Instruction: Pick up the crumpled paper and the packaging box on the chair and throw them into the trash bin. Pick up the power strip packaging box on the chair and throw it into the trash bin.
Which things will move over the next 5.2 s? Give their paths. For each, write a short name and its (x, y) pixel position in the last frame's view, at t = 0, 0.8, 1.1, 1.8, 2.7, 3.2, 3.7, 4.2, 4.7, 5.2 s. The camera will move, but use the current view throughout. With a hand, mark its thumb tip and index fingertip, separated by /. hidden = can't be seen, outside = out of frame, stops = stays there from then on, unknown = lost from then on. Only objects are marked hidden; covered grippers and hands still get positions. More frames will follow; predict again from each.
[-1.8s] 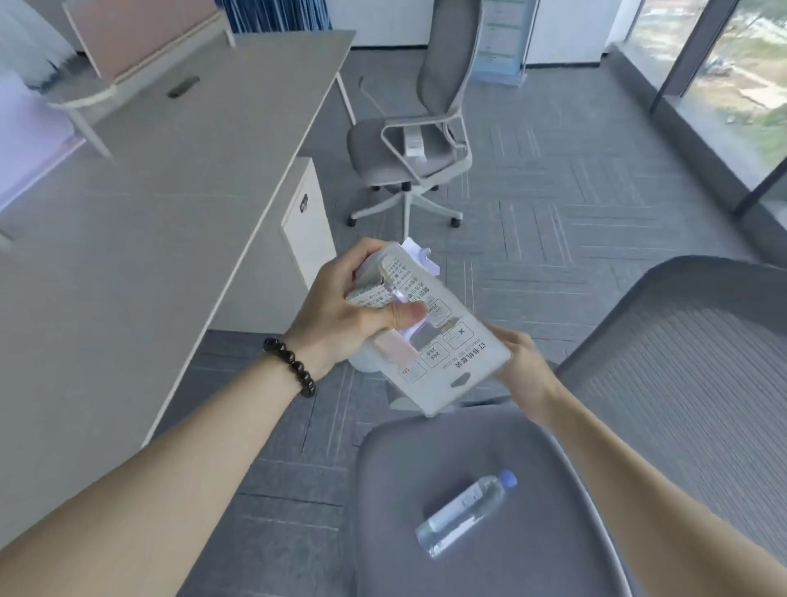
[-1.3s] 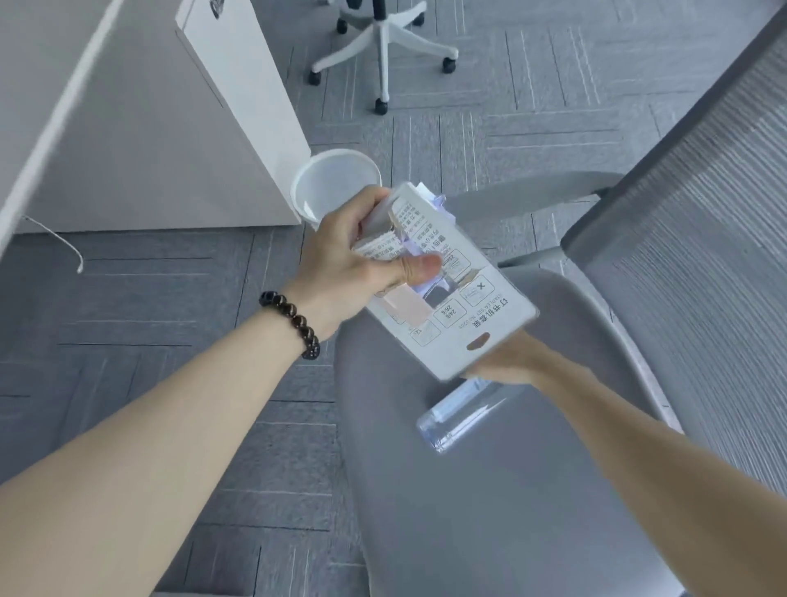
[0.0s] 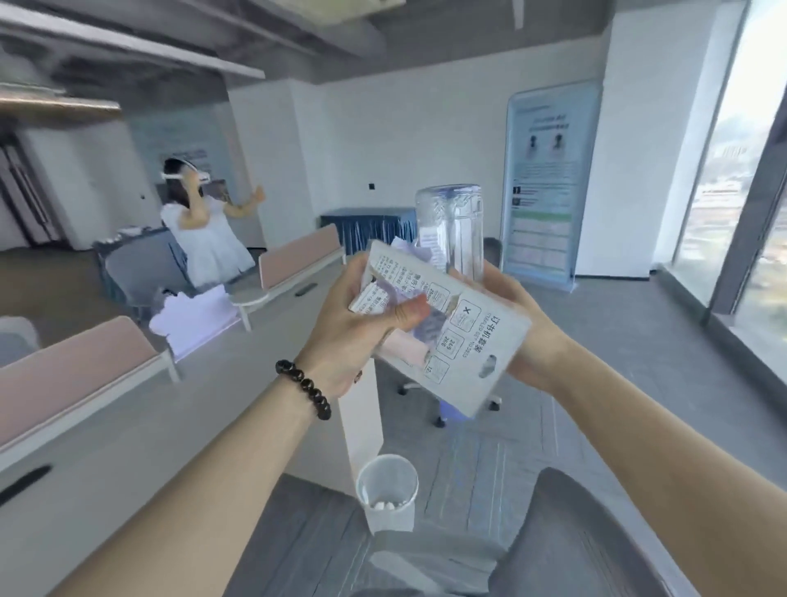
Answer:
flat white packaging box: (443, 330) outside outside (524, 198) (402, 348) (395, 434) (400, 457) (400, 457) (400, 457) hidden
crumpled paper: (407, 252) (689, 186) (664, 185) (424, 211) (333, 408) (356, 483) (376, 503) stops
clear plastic bottle with blue cap: (453, 259) hidden outside (512, 172) (371, 344) (378, 426) (394, 461) (394, 461) (394, 461) hidden
left hand: (432, 308)/(410, 265) outside outside (506, 195)/(486, 191) (391, 347)/(374, 348) (388, 431)/(371, 432) (382, 453)/(373, 441) (380, 433)/(375, 428) (377, 342)/(370, 337) (415, 228)/(407, 228)
right hand: (440, 290)/(430, 279) outside outside (507, 187)/(493, 195) (389, 344)/(372, 340) (393, 425)/(376, 417) (392, 437)/(374, 433) (387, 429)/(374, 425) (381, 340)/(370, 336) (438, 226)/(430, 222)

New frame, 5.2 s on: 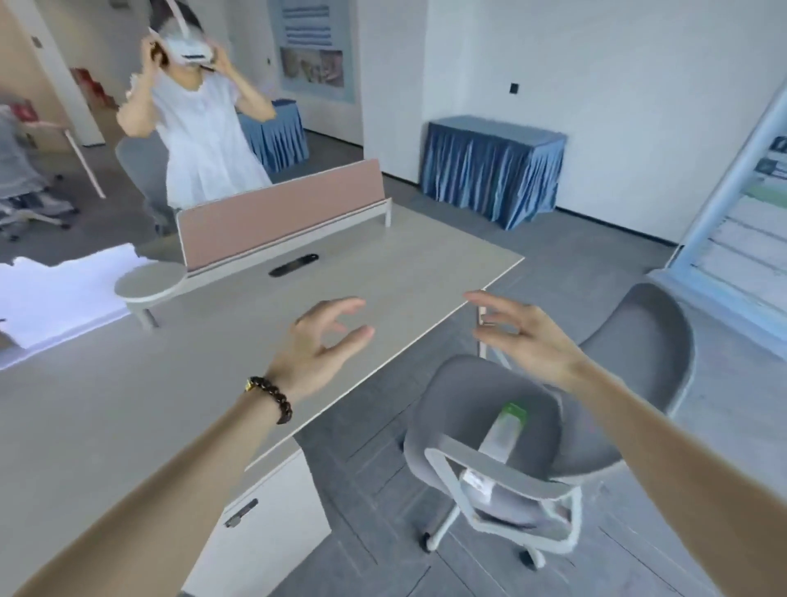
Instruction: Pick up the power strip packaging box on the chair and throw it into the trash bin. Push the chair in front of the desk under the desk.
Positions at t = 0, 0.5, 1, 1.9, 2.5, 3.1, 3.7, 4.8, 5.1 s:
green and white power strip box: (497, 448) (497, 448) (497, 448) (497, 439) (472, 361) (297, 361) outside outside outside
left hand: (372, 326)/(367, 303) (521, 284)/(518, 271) (519, 390)/(515, 379) (510, 434)/(503, 409) (487, 362)/(475, 332) (316, 381)/(289, 326) outside outside (99, 562)/(67, 528)
right hand: (470, 330)/(460, 296) (556, 292)/(551, 272) (523, 379)/(523, 367) (510, 407)/(530, 391) (488, 331)/(497, 313) (314, 317)/(320, 281) outside/(181, 565) outside (112, 538)/(110, 501)

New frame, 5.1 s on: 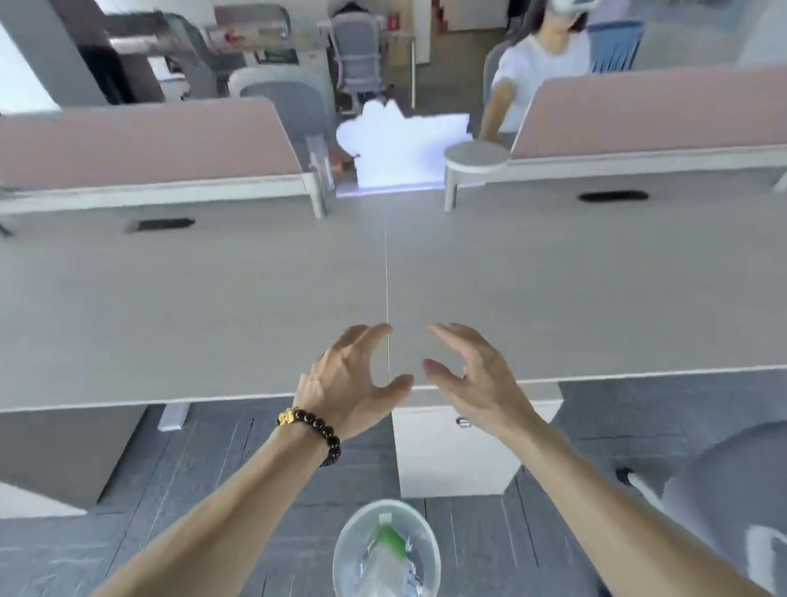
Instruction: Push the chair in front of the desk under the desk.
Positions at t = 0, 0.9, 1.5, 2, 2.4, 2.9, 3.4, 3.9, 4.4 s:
gray mesh office chair: (732, 499) (732, 499) (732, 499) (732, 499) (732, 499) (732, 499) hidden hidden outside

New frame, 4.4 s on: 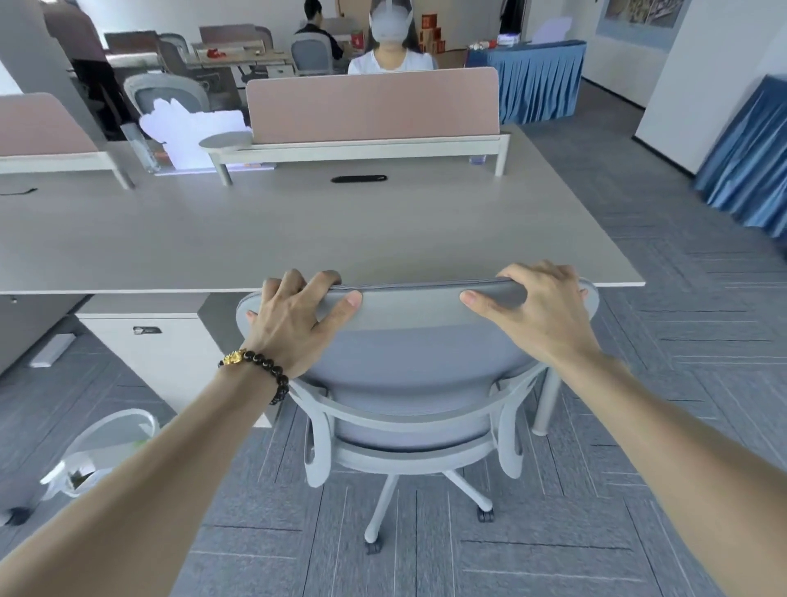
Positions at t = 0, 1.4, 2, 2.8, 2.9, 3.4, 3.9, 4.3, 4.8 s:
gray mesh office chair: (416, 379) (418, 298) (414, 337) stops
left hand: (360, 292)/(343, 284) (371, 198)/(363, 203) outside unknown
right hand: (468, 293)/(497, 285) (449, 202)/(474, 208) outside unknown

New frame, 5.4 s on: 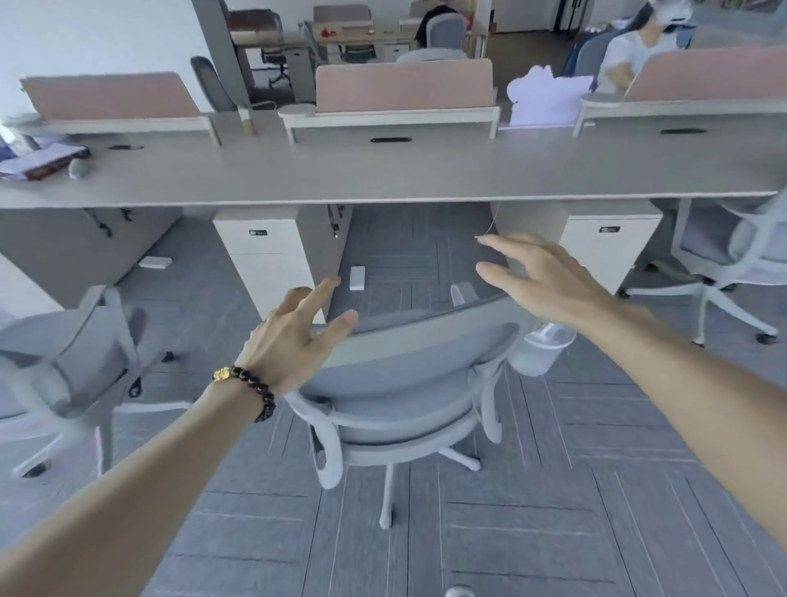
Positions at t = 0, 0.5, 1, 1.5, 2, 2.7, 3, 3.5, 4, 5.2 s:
gray mesh office chair: (406, 384) (399, 384) (395, 376) (397, 328) (399, 276) (403, 207) (405, 190) (410, 169) (415, 158) hidden
left hand: (350, 310)/(338, 276) (349, 340)/(335, 333) (316, 301)/(301, 304) (334, 240)/(319, 248) (355, 194)/(342, 206) (379, 150)/(367, 160) (386, 141)/(373, 152) (392, 136)/(379, 148) (397, 112)/(384, 103) outside
right hand: (482, 261)/(479, 232) (439, 316)/(457, 311) (402, 300)/(434, 308) (403, 240)/(434, 254) (412, 194)/(435, 206) (424, 148)/(449, 159) (429, 138)/(453, 151) (435, 135)/(454, 146) (440, 112)/(452, 102) outside

